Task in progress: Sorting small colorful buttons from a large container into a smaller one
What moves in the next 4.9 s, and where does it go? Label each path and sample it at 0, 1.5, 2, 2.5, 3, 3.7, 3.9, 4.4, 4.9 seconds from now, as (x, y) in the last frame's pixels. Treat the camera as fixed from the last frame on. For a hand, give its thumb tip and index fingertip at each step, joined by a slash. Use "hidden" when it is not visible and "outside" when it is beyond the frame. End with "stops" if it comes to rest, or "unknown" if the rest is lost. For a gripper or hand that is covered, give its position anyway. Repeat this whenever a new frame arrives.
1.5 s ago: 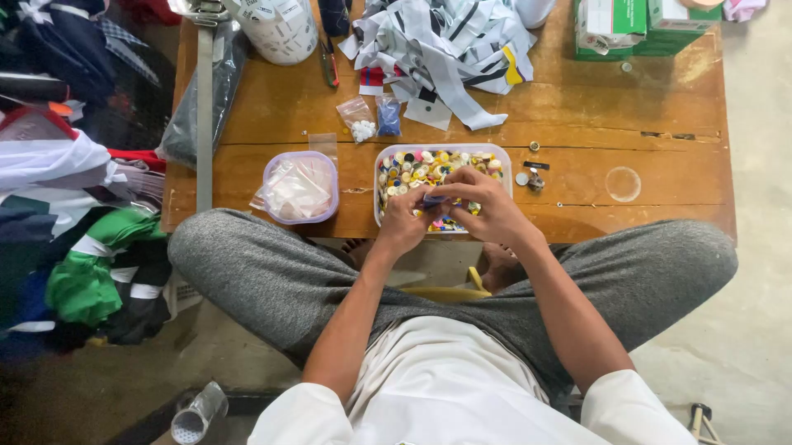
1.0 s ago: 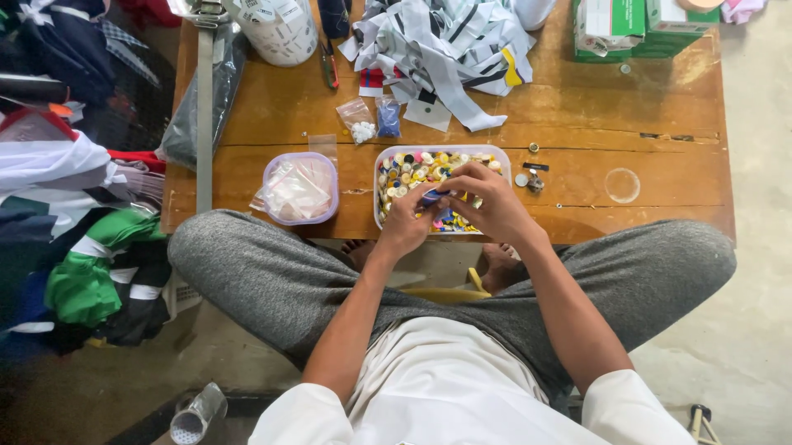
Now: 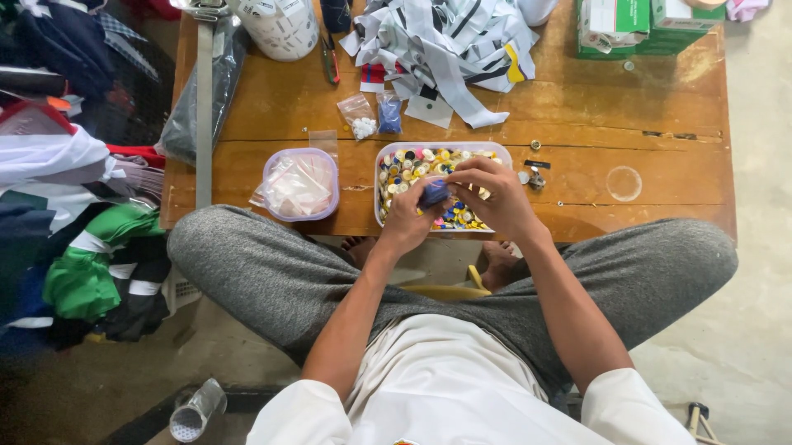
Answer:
small plastic bag of blue buttons: (434, 193) (430, 194) (426, 188) (422, 183) (420, 183) (431, 197) (431, 198) (432, 193) (433, 191)
left hand: (453, 203)/(444, 185) (455, 201)/(439, 182) (445, 197)/(428, 182) (437, 187)/(429, 178) (435, 185)/(430, 167) (457, 204)/(444, 191) (458, 205)/(446, 189) (449, 198)/(446, 184) (441, 189)/(441, 178)
right hand: (450, 187)/(444, 179) (454, 180)/(449, 172) (462, 216)/(461, 201) (448, 220)/(447, 208) (464, 188)/(454, 182) (450, 187)/(449, 176) (446, 187)/(442, 182) (443, 197)/(435, 182) (459, 179)/(454, 168)

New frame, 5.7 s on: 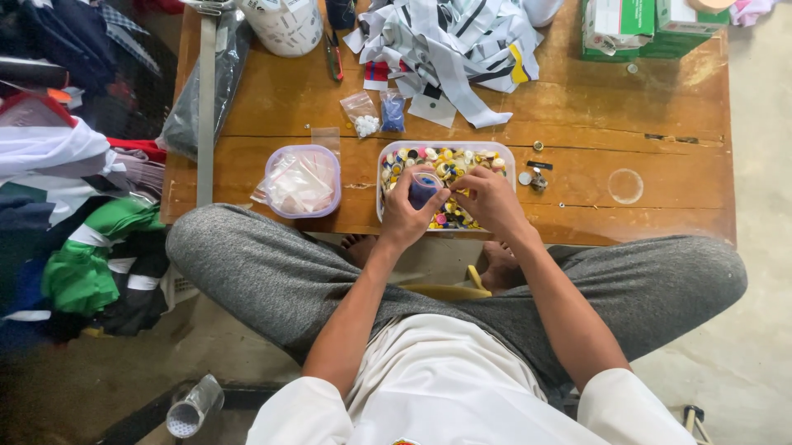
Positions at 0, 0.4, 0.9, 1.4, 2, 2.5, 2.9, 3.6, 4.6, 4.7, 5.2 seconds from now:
small plastic bag of blue buttons: (424, 189) (426, 190) (433, 197) (440, 190) (439, 187) (438, 184) (437, 182) (436, 183) (432, 180) stops
left hand: (452, 194)/(434, 171) (453, 195)/(438, 177) (460, 203)/(449, 189) (457, 205)/(447, 184) (453, 202)/(446, 186) (450, 198)/(443, 186) (452, 196)/(442, 177) (456, 200)/(440, 179) (448, 193)/(436, 181) stops
right hand: (455, 197)/(453, 189) (464, 178)/(460, 166) (447, 189)/(447, 182) (457, 182)/(454, 175) (453, 187)/(447, 180) (463, 174)/(458, 157) (455, 205)/(453, 186) (463, 188)/(459, 177) (479, 174)/(467, 158) (480, 175)/(467, 158) (467, 178)/(463, 168)

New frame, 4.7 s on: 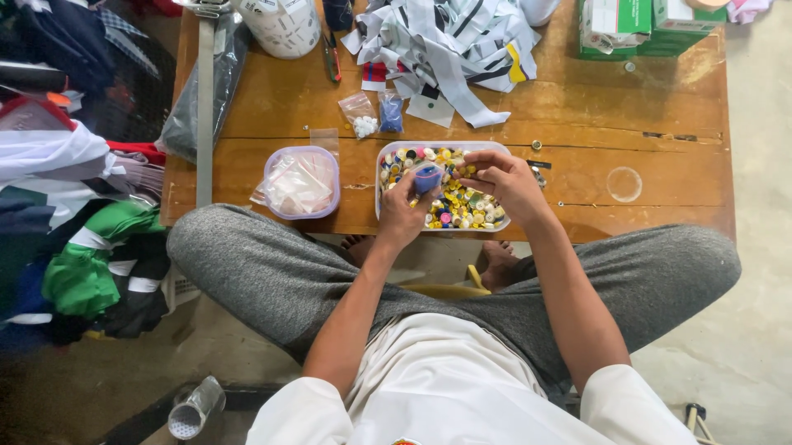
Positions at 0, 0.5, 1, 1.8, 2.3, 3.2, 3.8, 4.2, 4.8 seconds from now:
small plastic bag of blue buttons: (427, 179) (425, 179) (423, 184) (429, 192) (436, 199) (413, 182) (428, 192) (434, 200) (443, 197)
left hand: (441, 189)/(431, 182) (441, 188)/(429, 182) (444, 189)/(428, 186) (450, 192)/(439, 182) (458, 205)/(455, 192) (431, 177)/(422, 171) (450, 192)/(440, 189) (457, 204)/(447, 195) (464, 212)/(451, 191)
right hand: (479, 176)/(466, 158) (466, 178)/(462, 169) (454, 183)/(454, 178) (470, 181)/(465, 173) (452, 190)/(450, 182) (463, 193)/(461, 181) (459, 181)/(456, 174) (446, 192)/(445, 187) (459, 190)/(455, 182)

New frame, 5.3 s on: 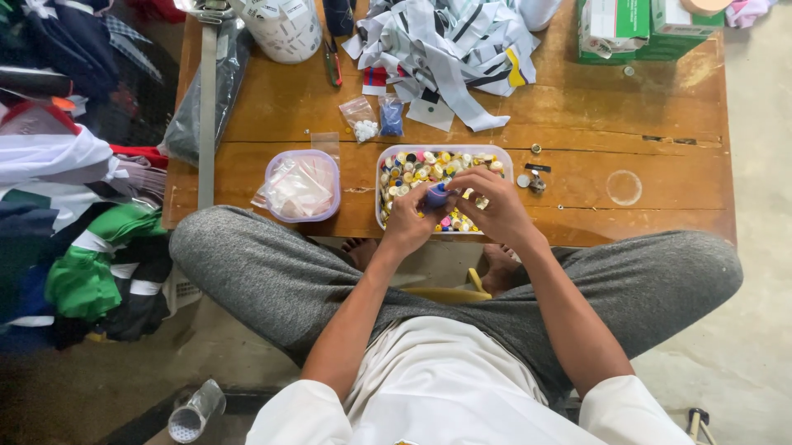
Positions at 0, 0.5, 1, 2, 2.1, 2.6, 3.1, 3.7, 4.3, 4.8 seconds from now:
left hand: (457, 208)/(449, 195) (452, 204)/(445, 195) (454, 204)/(449, 199) (457, 212)/(448, 195) (459, 215)/(449, 192) (453, 208)/(448, 191) (457, 211)/(449, 195) (454, 209)/(447, 196) (453, 209)/(448, 195) (451, 206)/(448, 179)

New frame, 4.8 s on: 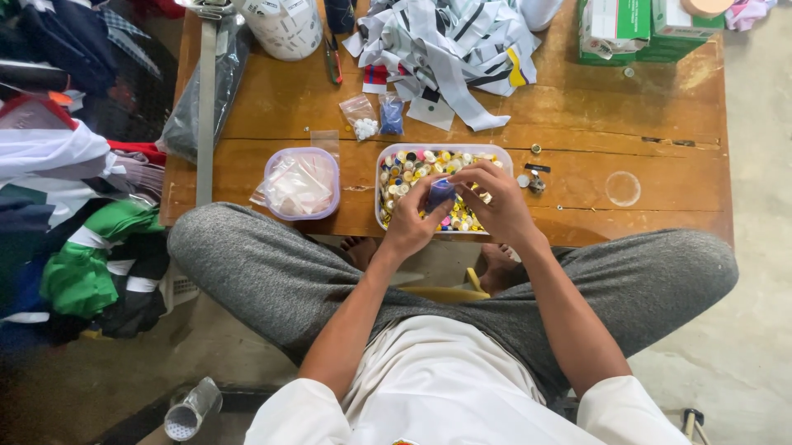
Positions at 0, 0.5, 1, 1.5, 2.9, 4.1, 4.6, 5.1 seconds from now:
small plastic bag of blue buttons: (439, 193) (430, 195) (422, 190) (426, 188) (436, 198) stops
left hand: (451, 205)/(448, 178) (452, 199)/(442, 185) (446, 192)/(431, 183) (451, 199)/(431, 177) (457, 207)/(441, 193) (450, 202)/(438, 194) (454, 206)/(446, 202) (452, 202)/(452, 193)
right hand: (456, 187)/(448, 180) (456, 189)/(448, 170) (442, 223)/(443, 203) (461, 191)/(454, 184) (468, 191)/(464, 183) (466, 193)/(459, 185) (446, 198)/(438, 187) (445, 198)/(440, 187)

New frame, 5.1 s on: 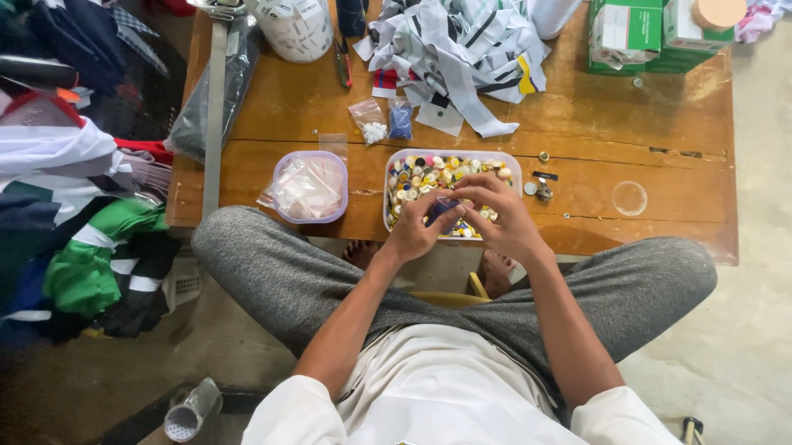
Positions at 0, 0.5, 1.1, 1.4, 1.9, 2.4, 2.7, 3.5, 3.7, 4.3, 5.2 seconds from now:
small plastic bag of blue buttons: (442, 210) (423, 198) (415, 197) (417, 197) (437, 206) (435, 206) (434, 206) (439, 211) (430, 205) (426, 199) (434, 197)
left hand: (462, 211)/(462, 202) (429, 189)/(435, 182) (418, 191)/(422, 180) (422, 192)/(425, 181) (444, 204)/(449, 195) (455, 211)/(443, 184) (455, 208)/(443, 197) (458, 215)/(448, 201) (446, 203)/(443, 195) (449, 207)/(432, 182) (451, 208)/(437, 193)
right hand: (456, 207)/(451, 196) (467, 203)/(464, 187) (457, 221)/(458, 212) (455, 218)/(458, 212) (462, 209)/(463, 205) (468, 204)/(467, 195) (465, 209)/(458, 204) (460, 201)/(456, 193) (465, 205)/(464, 197) (443, 234)/(451, 215) (471, 203)/(463, 189)

